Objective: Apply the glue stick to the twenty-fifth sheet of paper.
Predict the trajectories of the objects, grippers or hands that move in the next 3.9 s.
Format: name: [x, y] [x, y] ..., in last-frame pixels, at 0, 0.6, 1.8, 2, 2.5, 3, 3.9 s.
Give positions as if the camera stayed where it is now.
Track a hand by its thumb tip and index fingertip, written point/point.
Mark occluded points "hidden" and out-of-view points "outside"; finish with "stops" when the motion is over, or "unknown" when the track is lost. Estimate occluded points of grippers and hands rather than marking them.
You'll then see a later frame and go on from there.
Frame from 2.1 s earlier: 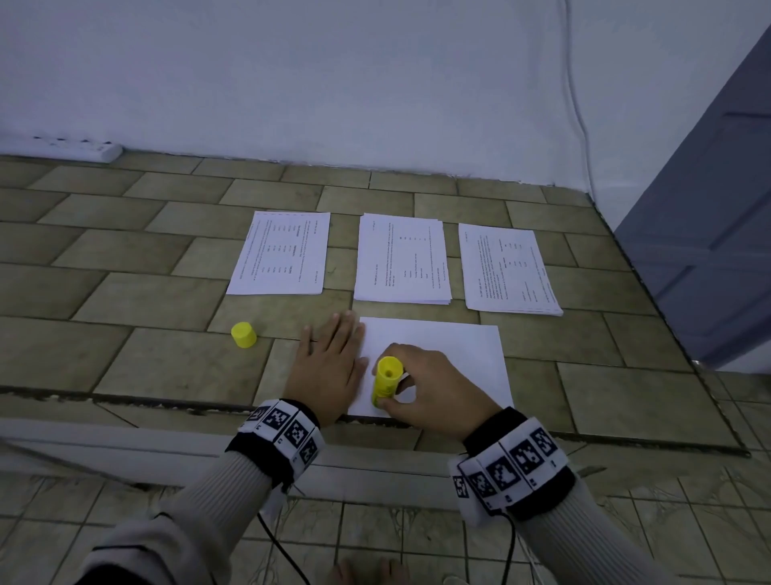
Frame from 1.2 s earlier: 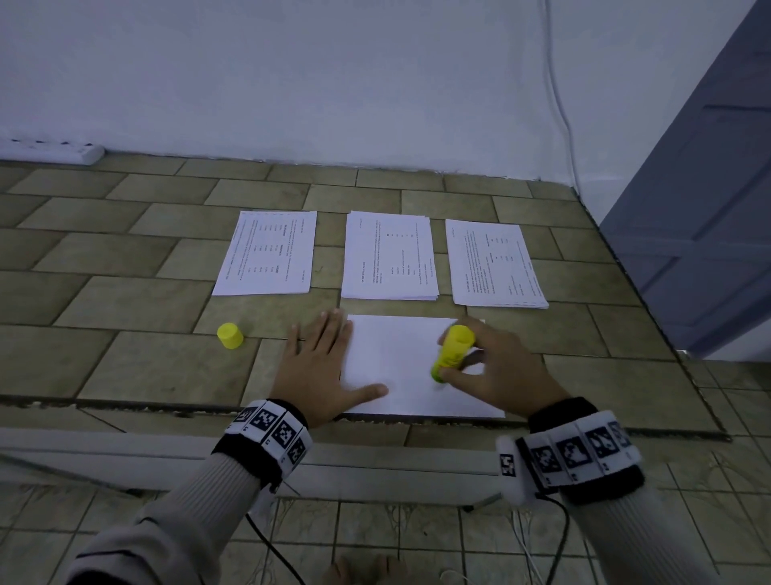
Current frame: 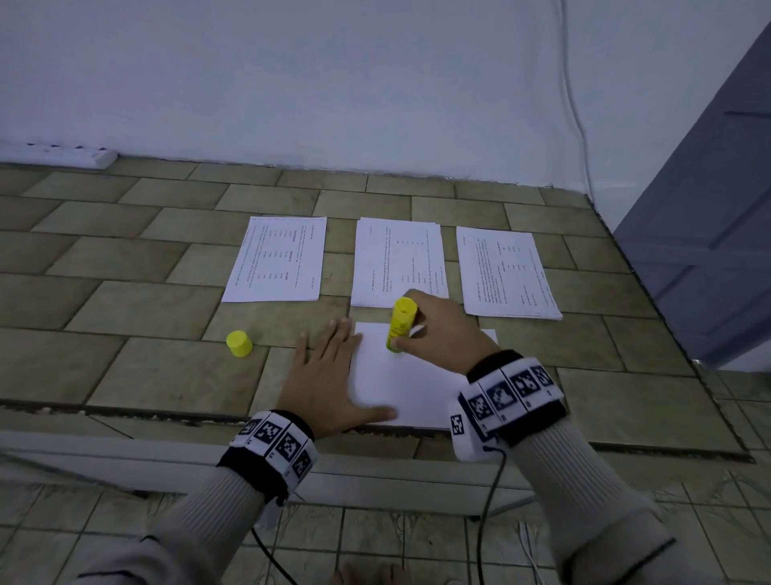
yellow glue stick: [401, 323] [431, 374] [509, 383] [499, 364] [493, 304] [535, 341] [575, 317]
left hand: [396, 411]/[357, 329] [393, 404]/[352, 325] [393, 404]/[352, 326] [394, 407]/[352, 326] [392, 405]/[351, 327] [393, 404]/[351, 326] [385, 387]/[350, 325]
right hand: [395, 341]/[403, 330] [420, 390]/[421, 371] [499, 400]/[500, 385] [488, 381]/[493, 369] [482, 318]/[492, 300] [526, 344]/[536, 331] [479, 304]/[486, 291]

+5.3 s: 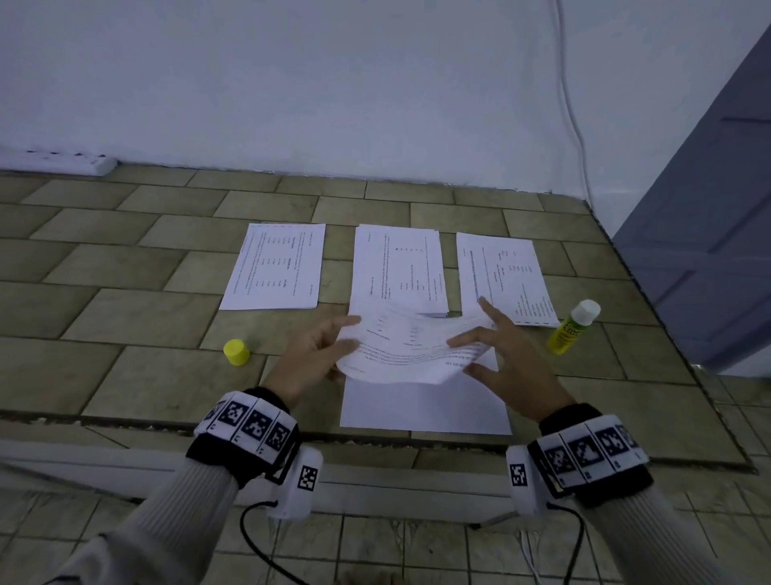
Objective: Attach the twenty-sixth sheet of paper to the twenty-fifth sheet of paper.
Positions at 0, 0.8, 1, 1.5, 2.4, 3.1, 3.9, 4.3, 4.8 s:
printed sheet with paragraph and short table: [416, 345] [427, 369] [426, 376] [424, 376] [424, 376] [423, 379] [424, 383] [421, 383] [427, 383]
left hand: [354, 338]/[362, 321] [363, 370]/[369, 361] [363, 378]/[368, 363] [363, 386]/[363, 361] [362, 388]/[360, 364] [384, 369]/[364, 331] [383, 372]/[364, 336] [378, 372]/[364, 335] [385, 374]/[363, 330]
right hand: [460, 367]/[452, 346] [489, 382]/[487, 362] [491, 390]/[485, 368] [493, 397]/[485, 374] [491, 396]/[484, 372] [432, 378]/[444, 351] [437, 356]/[473, 324] [414, 375]/[427, 335] [471, 370]/[470, 332]

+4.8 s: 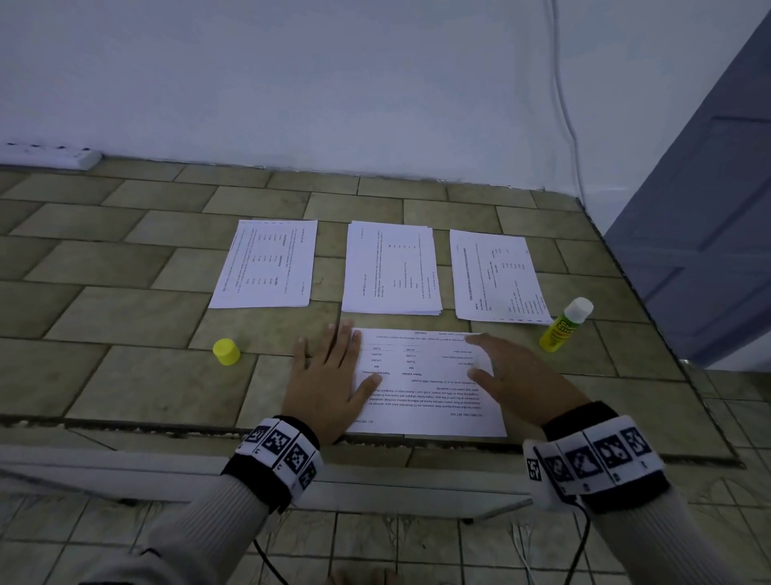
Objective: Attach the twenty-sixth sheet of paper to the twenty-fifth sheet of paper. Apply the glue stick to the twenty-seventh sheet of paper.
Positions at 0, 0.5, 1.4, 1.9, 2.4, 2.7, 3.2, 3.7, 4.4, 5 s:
yellow glue stick: [565, 326] [565, 326] [565, 326] [565, 326] [565, 326] [565, 326] [565, 326] [561, 325] [561, 324] [539, 326]
printed sheet with paragraph and short table: [420, 381] [420, 383] [401, 250] [390, 268] stops
printed sheet with three-column table: [266, 263] [266, 263] [266, 263] [266, 263] [266, 263] [266, 263] [266, 263] [265, 260] [431, 316] [422, 374]
left hand: [378, 372]/[356, 329] [380, 377]/[353, 329] [377, 374]/[340, 327] [378, 371]/[342, 327] [379, 371]/[343, 329] [375, 361]/[343, 327] [306, 277]/[273, 266] [296, 295]/[269, 289] [380, 354]/[387, 326] [366, 405]/[377, 353]
right hand: [465, 368]/[463, 330] [457, 352]/[461, 333] [466, 264]/[461, 251] [424, 293]/[431, 275] [423, 301]/[429, 283] [431, 276]/[436, 263] [555, 287]/[604, 274] [547, 310]/[554, 319] [546, 316]/[557, 313] [525, 332]/[535, 314]

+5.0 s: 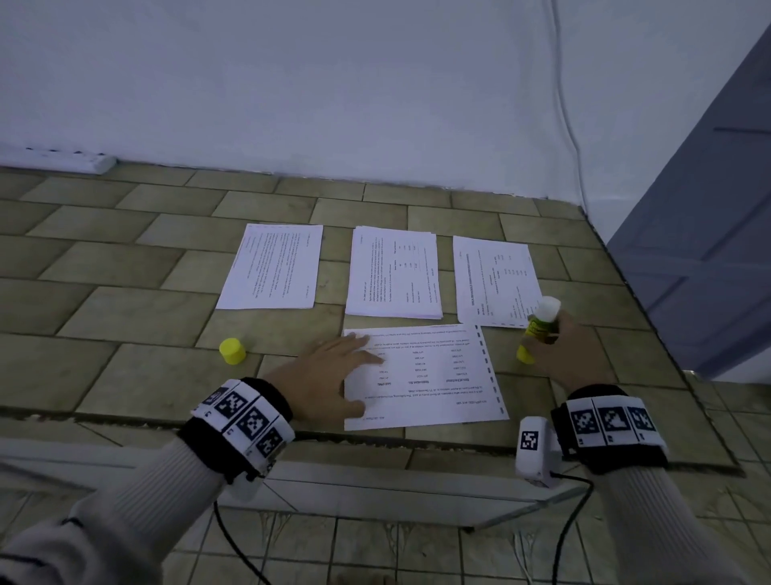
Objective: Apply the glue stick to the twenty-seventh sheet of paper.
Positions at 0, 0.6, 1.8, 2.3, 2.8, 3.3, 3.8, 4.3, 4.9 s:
yellow glue stick: [538, 330] [437, 313] [457, 315] [415, 334] [383, 346] [493, 349] [354, 385] [419, 387] [497, 385]
left hand: [368, 406]/[380, 355] [368, 386]/[347, 340] [370, 387]/[349, 339] [368, 387]/[348, 338] [371, 391]/[348, 337] [374, 393]/[348, 338] [372, 408]/[347, 337] [383, 422]/[345, 334] [384, 422]/[347, 337]
right hand: [526, 337]/[536, 319] [427, 319]/[439, 305] [451, 321]/[461, 319] [408, 346]/[416, 343] [373, 359]/[380, 342] [483, 355]/[493, 354] [343, 398]/[349, 376] [409, 404]/[414, 396] [483, 399]/[486, 387]

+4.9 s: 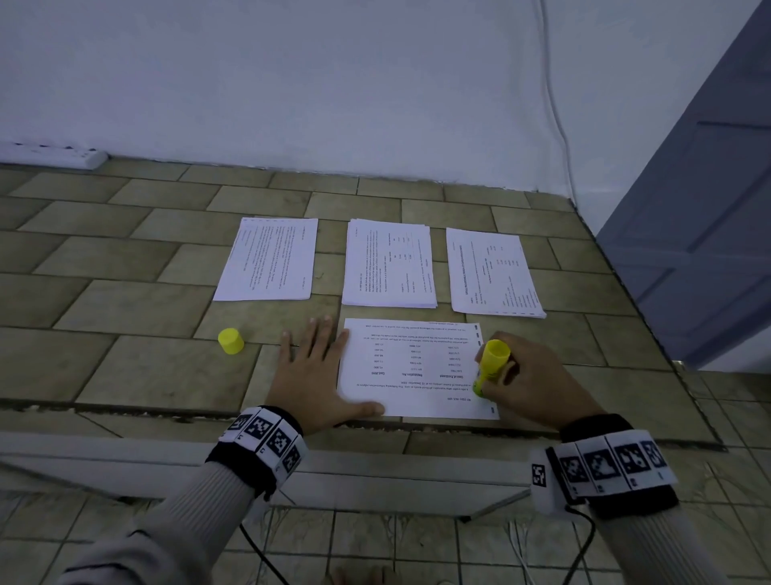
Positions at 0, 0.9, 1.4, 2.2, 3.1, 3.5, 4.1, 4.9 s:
yellow glue stick: [490, 367] [349, 317] [380, 319] [414, 305] [492, 373] [477, 316] [495, 332] [557, 308]
right hand: [477, 382]/[481, 369] [347, 343]/[352, 321] [380, 344]/[385, 328] [412, 330]/[416, 320] [486, 395]/[482, 381] [471, 328]/[477, 322] [489, 346]/[505, 334] [539, 330]/[561, 346]

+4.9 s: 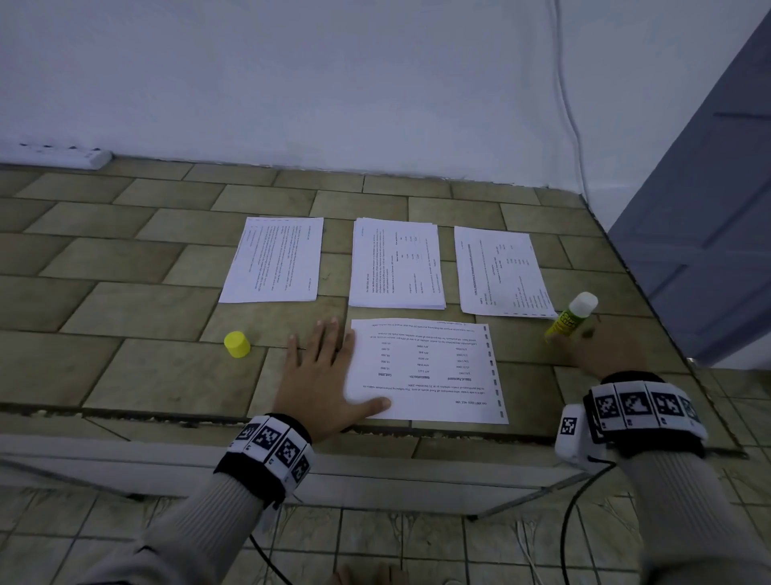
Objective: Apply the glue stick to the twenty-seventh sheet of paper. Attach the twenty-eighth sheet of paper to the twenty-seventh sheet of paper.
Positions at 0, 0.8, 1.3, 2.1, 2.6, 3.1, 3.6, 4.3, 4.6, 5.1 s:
printed sheet with bold heading: [501, 271] [501, 271] [488, 236] [418, 327] [422, 349] [424, 368] stops
left hand: [388, 399]/[350, 328] [384, 386]/[346, 327] [375, 373]/[343, 318] [356, 346]/[365, 318] [361, 342]/[370, 338] [363, 373]/[367, 358] [361, 375]/[363, 358] [361, 376]/[363, 359] [361, 378]/[362, 360] [362, 372]/[354, 350]
right hand: [552, 332]/[574, 349] [469, 306]/[494, 311] [492, 259]/[507, 260] [466, 362]/[465, 314] [491, 356]/[486, 343] [487, 381]/[486, 365] [490, 387]/[486, 366] stops

